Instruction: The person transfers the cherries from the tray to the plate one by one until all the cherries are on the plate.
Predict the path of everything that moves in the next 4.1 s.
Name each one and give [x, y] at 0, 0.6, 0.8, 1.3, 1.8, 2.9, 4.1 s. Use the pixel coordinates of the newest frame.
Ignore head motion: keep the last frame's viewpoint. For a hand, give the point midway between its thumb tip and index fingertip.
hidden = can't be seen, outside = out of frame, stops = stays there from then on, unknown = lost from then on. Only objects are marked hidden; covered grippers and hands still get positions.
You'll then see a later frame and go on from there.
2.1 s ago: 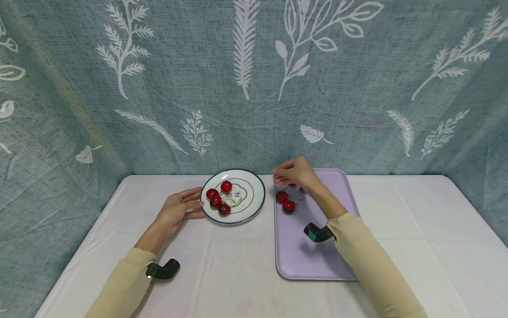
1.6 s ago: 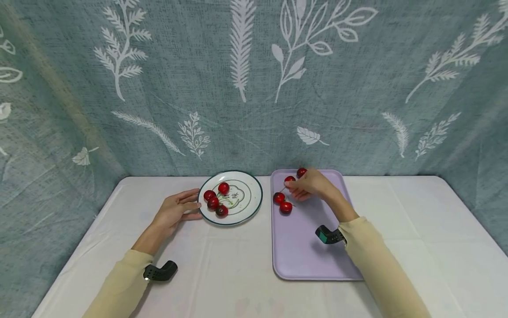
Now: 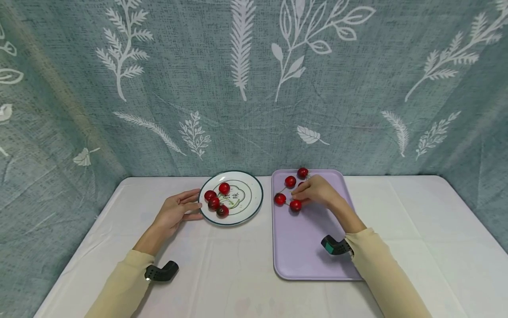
red cherry: [295, 205] [285, 199] [279, 200] [268, 196] [250, 202] [234, 212] [234, 212]
right hand: [282, 195] [275, 188] [270, 189] [260, 186] [243, 190] [227, 199] [265, 183]

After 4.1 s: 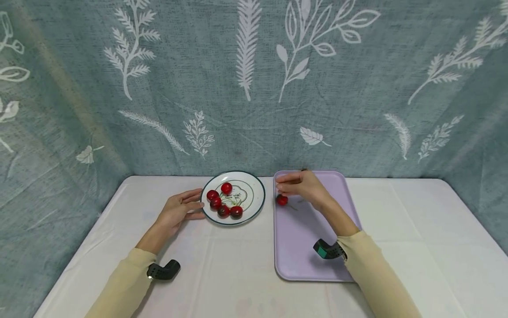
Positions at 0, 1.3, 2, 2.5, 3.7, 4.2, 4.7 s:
red cherry: [282, 200] [283, 197] [293, 190] [294, 197] [258, 204] [251, 207] [248, 208]
right hand: [267, 183] [288, 208] [292, 180] [286, 178] [244, 187] [239, 190] [233, 192]

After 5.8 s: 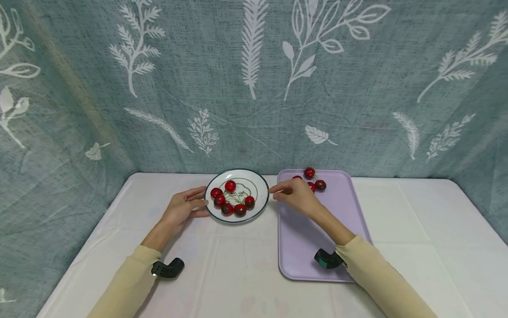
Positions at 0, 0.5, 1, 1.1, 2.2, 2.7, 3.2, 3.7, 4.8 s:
red cherry: [311, 186] [311, 186] [311, 186] [310, 186] hidden [299, 198] [273, 186] [252, 185] [230, 194]
right hand: [262, 194] [291, 199] [295, 198] [295, 198] [292, 194] [288, 188] [269, 173] [250, 172] [233, 185]

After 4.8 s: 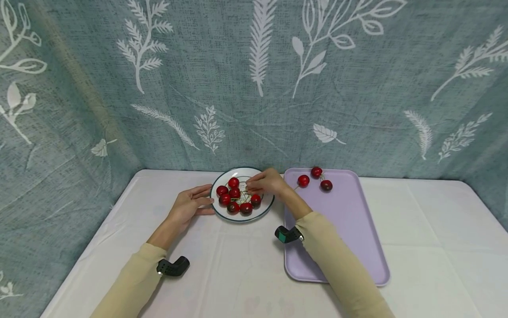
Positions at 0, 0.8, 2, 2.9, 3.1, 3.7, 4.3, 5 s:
dark red cherry: [326, 185] [326, 185] [326, 185] [326, 185] [326, 185] [328, 183] [323, 179] [286, 181]
right hand: [238, 183] [256, 167] [316, 163] [315, 173] [315, 173] [318, 165] [315, 162] [279, 165]

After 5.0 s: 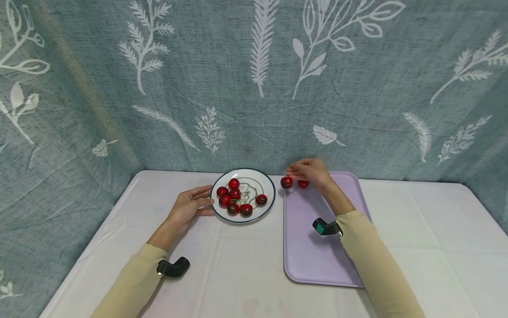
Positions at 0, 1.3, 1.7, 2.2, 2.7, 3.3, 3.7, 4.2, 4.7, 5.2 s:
dark red cherry: [287, 182] [250, 198] stops
dark red cherry: [320, 174] [320, 174] [320, 174] [320, 174] [320, 174] [320, 174] [320, 174] [320, 176] [314, 166] [293, 162]
right hand: [279, 166] [245, 183] [252, 185] [272, 172] [304, 165] [317, 177] [313, 181] [316, 178] [310, 169] [293, 165]

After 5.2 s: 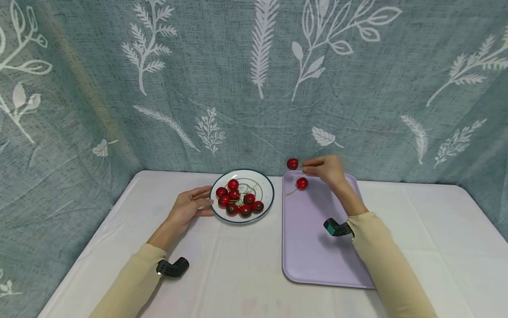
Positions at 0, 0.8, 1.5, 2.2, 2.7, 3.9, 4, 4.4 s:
dark red cherry: [292, 163] [259, 175] [247, 179] stops
right hand: [292, 166] [259, 177] [243, 185] [248, 183] [277, 181] [287, 189] stops

